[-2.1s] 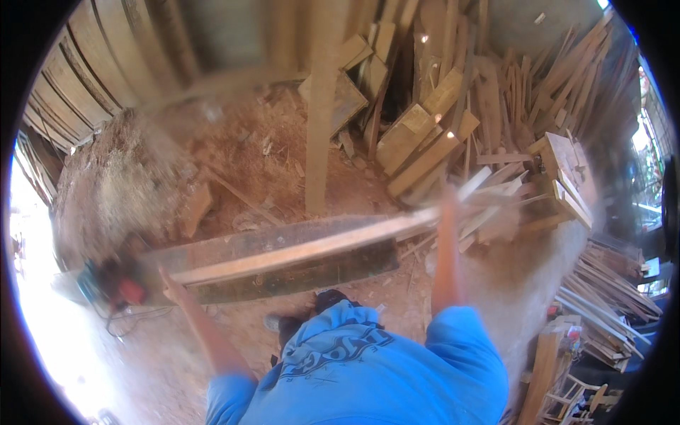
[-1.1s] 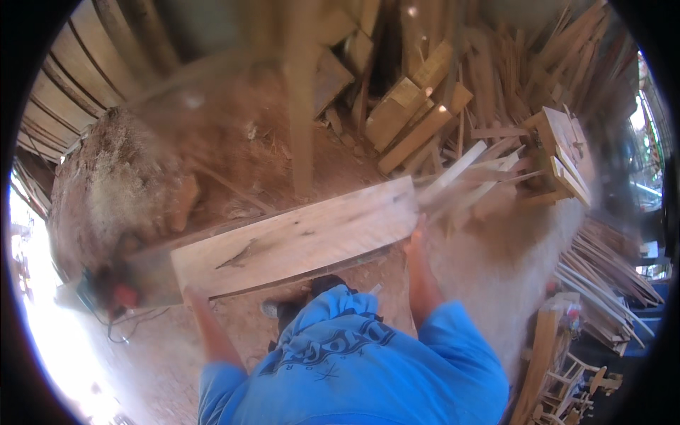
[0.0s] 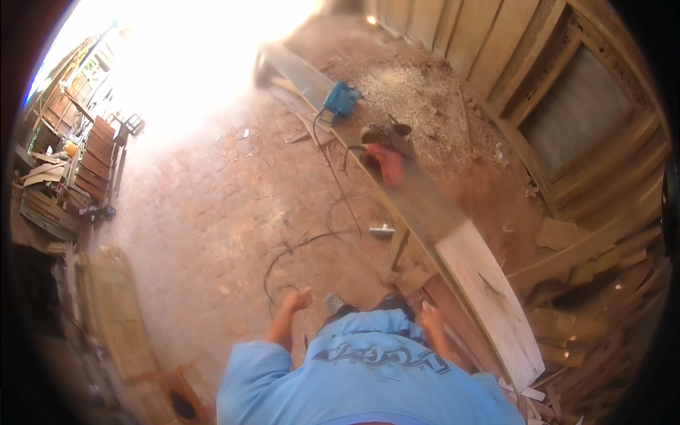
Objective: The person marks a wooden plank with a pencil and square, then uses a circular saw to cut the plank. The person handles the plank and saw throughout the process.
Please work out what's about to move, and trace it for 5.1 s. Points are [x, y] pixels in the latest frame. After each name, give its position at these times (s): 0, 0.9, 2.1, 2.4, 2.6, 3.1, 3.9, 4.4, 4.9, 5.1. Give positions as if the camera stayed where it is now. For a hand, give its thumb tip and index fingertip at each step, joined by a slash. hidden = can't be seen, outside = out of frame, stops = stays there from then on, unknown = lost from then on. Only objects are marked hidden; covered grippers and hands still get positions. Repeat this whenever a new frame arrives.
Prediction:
red circular saw: [387, 152] [405, 176] [409, 313] [486, 308] [507, 298] [504, 301] [498, 305] [503, 307] stops
left hand: [311, 299]/[305, 295] [274, 295]/[280, 302] [392, 277]/[381, 306] [471, 300]/[471, 306] [497, 300]/[497, 300] [493, 296]/[494, 296] [504, 271]/[495, 265] [521, 295]/[521, 277] [521, 295]/[516, 276] [525, 325]/[545, 303]
right hand: [421, 305]/[424, 310] [377, 180]/[382, 184] [383, 309]/[389, 281] [464, 337]/[470, 309] [488, 331]/[496, 309] [486, 334]/[495, 318] [514, 349]/[500, 351] [507, 352]/[495, 361] [512, 353]/[502, 352] [511, 354]/[503, 354]

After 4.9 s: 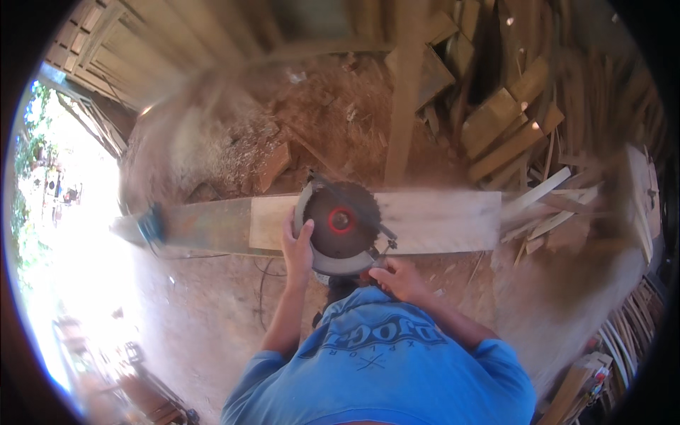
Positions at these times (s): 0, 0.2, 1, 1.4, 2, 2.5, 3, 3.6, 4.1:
red circular saw: [340, 228] [340, 228] [340, 224] [340, 225] [341, 227] [343, 228] [348, 225] [353, 221] [412, 248]
left hand: [309, 221]/[295, 207] [342, 243]/[326, 207] [388, 244]/[376, 238] [389, 236]/[369, 239] [356, 219]/[342, 215] [306, 200]/[298, 191] [315, 197]/[312, 185] [317, 197]/[320, 184] [405, 213]/[401, 183]
right hand: [372, 272]/[370, 274] [374, 272]/[377, 272] [378, 264]/[372, 277] [378, 268]/[375, 279] [372, 276]/[382, 269] [381, 263]/[379, 272] [398, 252]/[385, 270] [335, 270]/[340, 250] [360, 289]/[377, 263]

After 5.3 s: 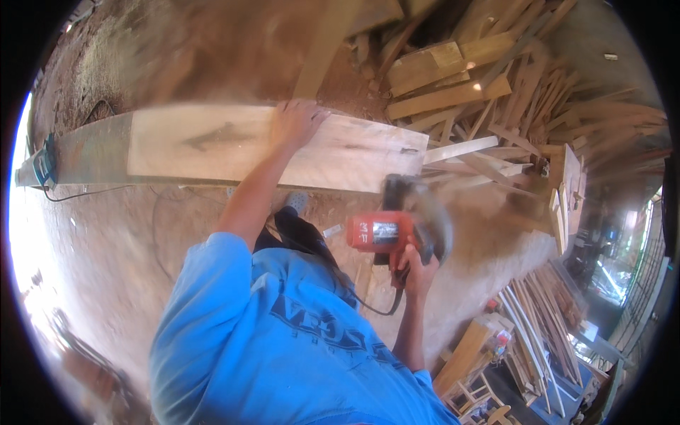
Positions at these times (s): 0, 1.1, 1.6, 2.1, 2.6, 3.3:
red circular saw: [404, 229] [404, 222] [403, 218] [405, 214] [406, 208] [406, 200]
right hand: [410, 246]/[409, 241] [410, 237]/[408, 240] [410, 234]/[408, 236] [410, 229]/[409, 232] [411, 223]/[410, 225] [413, 214]/[411, 217]

